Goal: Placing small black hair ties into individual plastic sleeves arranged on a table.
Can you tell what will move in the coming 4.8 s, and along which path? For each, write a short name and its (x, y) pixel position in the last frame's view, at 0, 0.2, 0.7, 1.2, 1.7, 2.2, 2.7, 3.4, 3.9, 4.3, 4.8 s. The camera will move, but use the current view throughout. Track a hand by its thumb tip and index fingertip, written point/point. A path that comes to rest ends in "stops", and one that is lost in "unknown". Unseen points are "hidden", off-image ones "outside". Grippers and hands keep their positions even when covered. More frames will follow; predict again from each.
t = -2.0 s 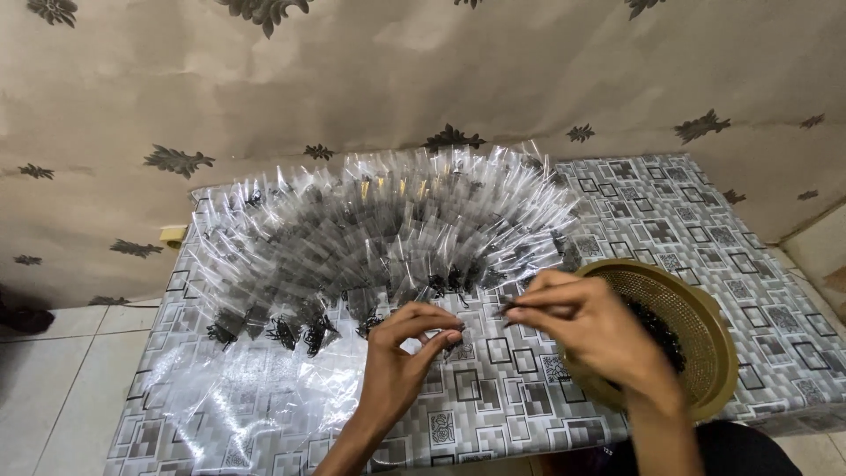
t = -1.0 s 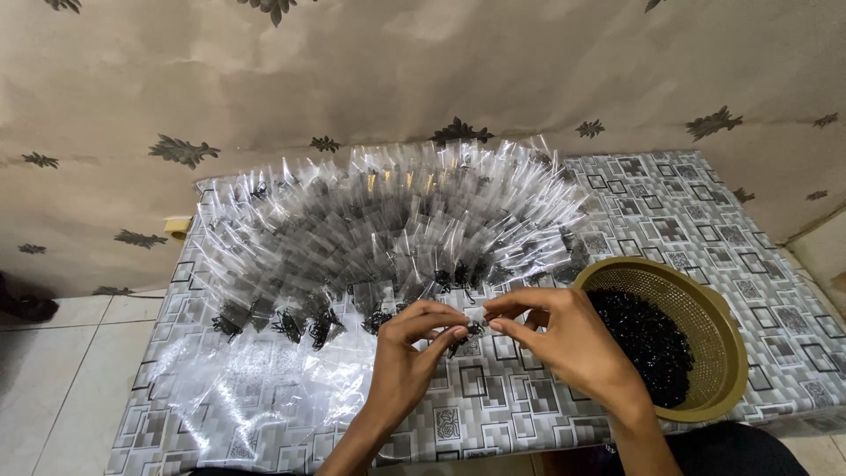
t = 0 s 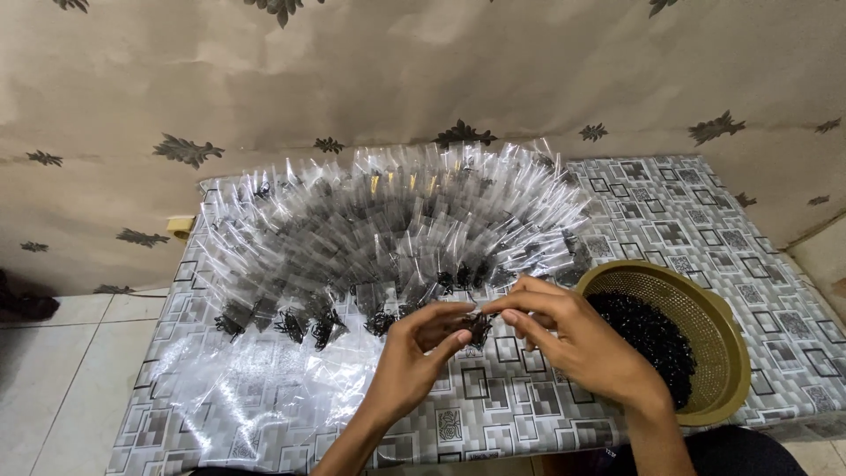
clear plastic sleeve: (475, 327) (479, 327) (479, 327) (471, 330) (470, 328) (467, 330) (473, 331) (470, 327) (466, 322) (467, 319) (456, 294)
pinch of black hair ties: (477, 329) (481, 331) (482, 336) (474, 339) (470, 337) (469, 339) (476, 341) (471, 335) (465, 332) (468, 327) (456, 304)
left hand: (471, 336)/(473, 307) (473, 340)/(479, 312) (477, 344)/(482, 308) (480, 351)/(476, 312) (479, 348)/(474, 313) (470, 333)/(467, 313) (475, 341)/(473, 314) (471, 333)/(471, 310) (462, 319)/(465, 308) (461, 318)/(466, 308) (440, 306)/(441, 294)
right hand: (503, 317)/(482, 309) (505, 314)/(485, 310) (489, 321)/(477, 326) (484, 311)/(463, 337) (483, 309)/(456, 334) (496, 294)/(469, 311) (485, 306)/(451, 295) (506, 286)/(475, 323) (475, 310)/(463, 312) (476, 313)/(475, 302) (473, 307)/(472, 288)

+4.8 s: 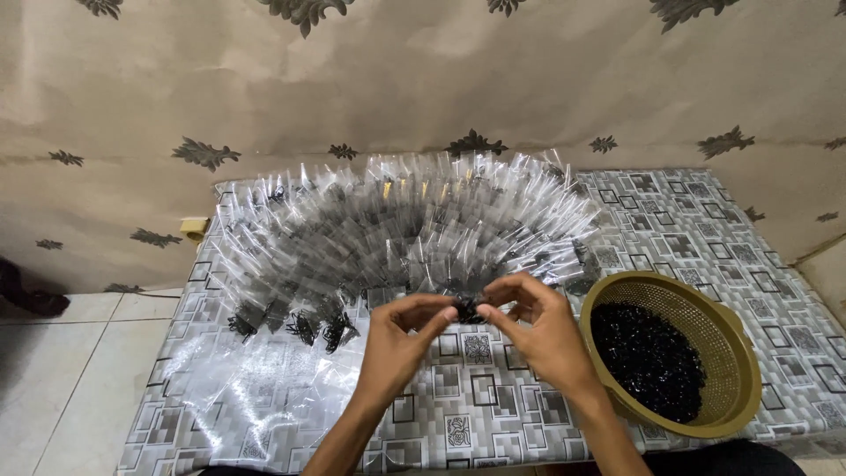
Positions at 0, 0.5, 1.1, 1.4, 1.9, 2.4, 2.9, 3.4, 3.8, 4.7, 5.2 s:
clear plastic sleeve: (467, 301) (482, 299) (479, 286) (482, 280) (491, 272) stops
clear plastic sleeve: hidden hidden hidden hidden hidden (279, 396) (435, 316) (473, 338) (479, 343) (476, 343) (482, 335)
left hand: (451, 312)/(452, 301) (413, 350)/(425, 331) (420, 344)/(429, 304) (417, 353)/(421, 314) (320, 426)/(318, 399) (289, 415)/(298, 380) (435, 330)/(428, 323) (463, 329)/(461, 334) (468, 337)/(480, 343) (474, 356)/(478, 326) (464, 348)/(469, 322)
right hand: (483, 314)/(483, 296) (487, 308)/(508, 279) (462, 309)/(465, 280) (467, 305)/(469, 281) (581, 299)/(581, 275) (643, 387)/(634, 348) (546, 348)/(540, 320) (488, 341)/(481, 342) (491, 340)/(489, 341) (490, 345)/(483, 351) (495, 342)/(490, 351)

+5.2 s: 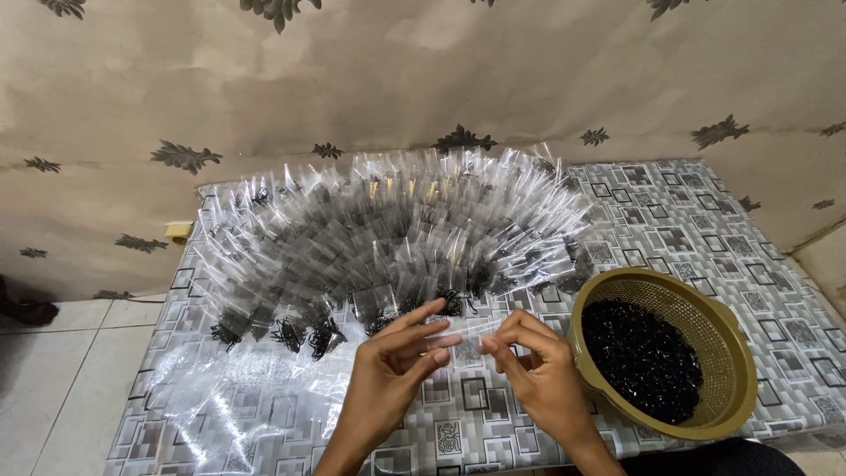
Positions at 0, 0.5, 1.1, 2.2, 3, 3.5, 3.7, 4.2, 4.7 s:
clear plastic sleeve: (469, 337) (468, 339) (461, 348) (474, 361) (471, 354) (442, 324) (421, 314) (437, 320) (443, 326)
pinch of black hair ties: hidden hidden hidden hidden hidden hidden hidden (608, 345) (633, 314)
left hand: (451, 351)/(456, 324) (450, 347)/(460, 330) (449, 346)/(455, 319) (461, 362)/(469, 335) (454, 356)/(464, 340) (432, 333)/(437, 318) (413, 323)/(422, 313) (425, 331)/(433, 318) (432, 338)/(438, 323)
right hand: (483, 344)/(479, 353) (490, 345)/(480, 346) (477, 364)/(476, 334) (460, 395)/(447, 352) (459, 401)/(441, 355) (518, 356)/(499, 328) (607, 329)/(606, 308) (608, 363)/(602, 343) (632, 323)/(639, 311)

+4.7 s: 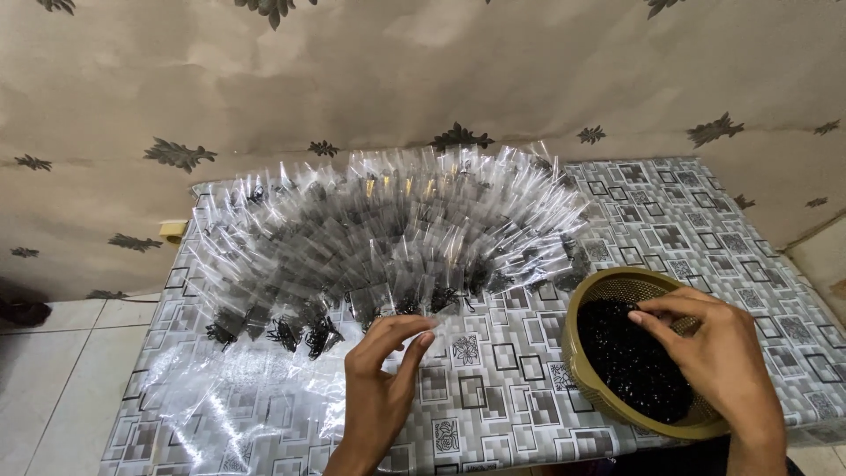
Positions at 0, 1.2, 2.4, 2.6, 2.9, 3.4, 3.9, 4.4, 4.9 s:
clear plastic sleeve: (442, 325) (467, 348) (467, 346) (466, 347) (453, 340) (445, 335) (446, 335) (443, 333) (434, 332)
pinch of black hair ties: (632, 312) (481, 356) (461, 358) (461, 357) (446, 351) (440, 345) (442, 345) (436, 345) (429, 342)
left hand: (431, 338)/(437, 322) (459, 358)/(466, 341) (459, 353)/(467, 338) (459, 353)/(467, 339) (442, 345)/(449, 330) (438, 338)/(443, 326) (438, 341)/(442, 326) (435, 337)/(441, 323) (426, 332)/(433, 317)
right hand: (631, 321)/(638, 309) (495, 370)/(476, 349) (499, 345)/(481, 340) (500, 345)/(489, 343) (516, 341)/(503, 324) (485, 412)/(472, 389) (493, 343)/(490, 330) (494, 314)/(490, 296) (488, 339)/(475, 327)

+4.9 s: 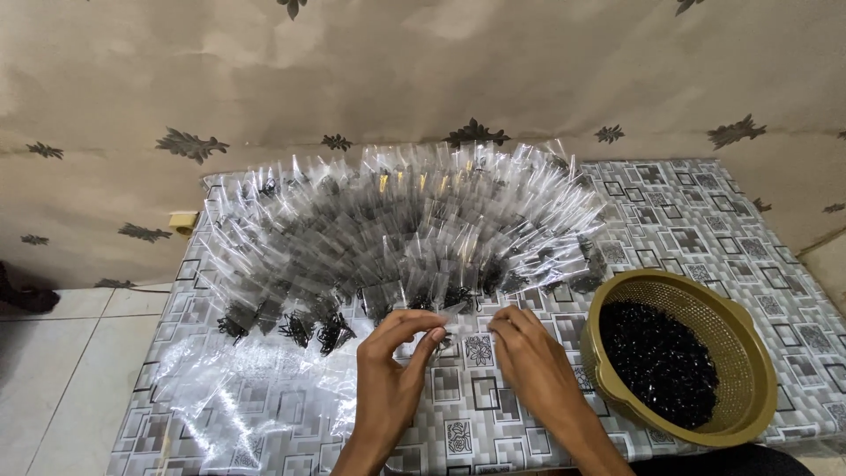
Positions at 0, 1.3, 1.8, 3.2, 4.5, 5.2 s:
clear plastic sleeve: (449, 332) (462, 336) (450, 331) (466, 342) (465, 336) (440, 324)
pinch of black hair ties: (444, 342) (456, 348) (446, 340) (461, 352) (461, 347) (439, 332)
pinch of black hair ties: hidden hidden hidden (530, 327) (463, 341) (441, 327)
left hand: (442, 332)/(449, 317) (454, 341)/(463, 328) (443, 330)/(449, 319) (460, 346)/(468, 336) (455, 340)/(462, 327) (432, 322)/(438, 309)
right hand: (500, 340)/(488, 327) (499, 339)/(509, 324) (631, 388)/(611, 326) (545, 337)/(536, 328) (506, 339)/(495, 313) (448, 386)/(444, 374)

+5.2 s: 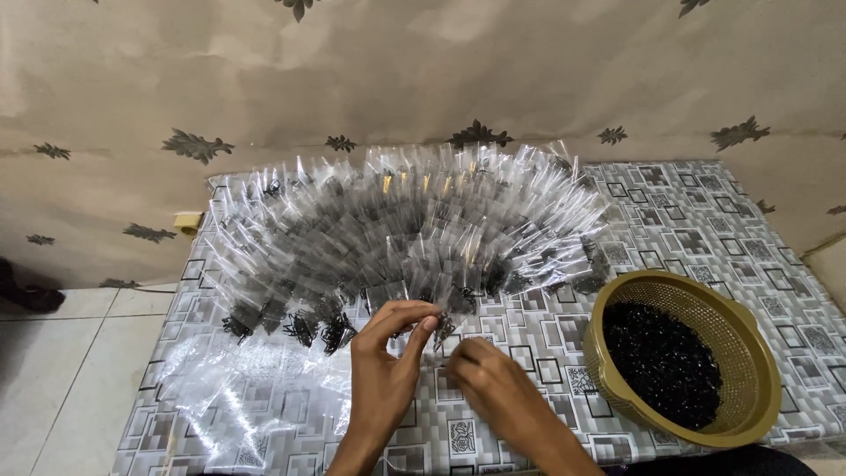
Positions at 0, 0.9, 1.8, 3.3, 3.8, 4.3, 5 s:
clear plastic sleeve: (444, 323) (469, 337) (475, 333) (453, 324) (451, 320) (450, 327) (452, 330)
pinch of black hair ties: (443, 331) (467, 347) (476, 341) (454, 333) (451, 329) (450, 333) (451, 336)
pinch of black hair ties: (446, 325) (469, 343) (478, 338) (454, 331) (451, 327) (450, 331) (451, 334)
pinch of black hair ties: hidden hidden hidden hidden hidden (655, 330) (617, 302)
left hand: (436, 320)/(442, 308) (459, 335)/(468, 327) (465, 340)/(465, 308) (446, 324)/(447, 296) (457, 340)/(449, 298) (460, 346)/(454, 308) (464, 350)/(453, 313)
right hand: (451, 385)/(448, 373) (493, 350)/(486, 329) (523, 315)/(497, 332) outside (622, 375)/(609, 335) (656, 345)/(654, 329) (627, 320)/(624, 298)

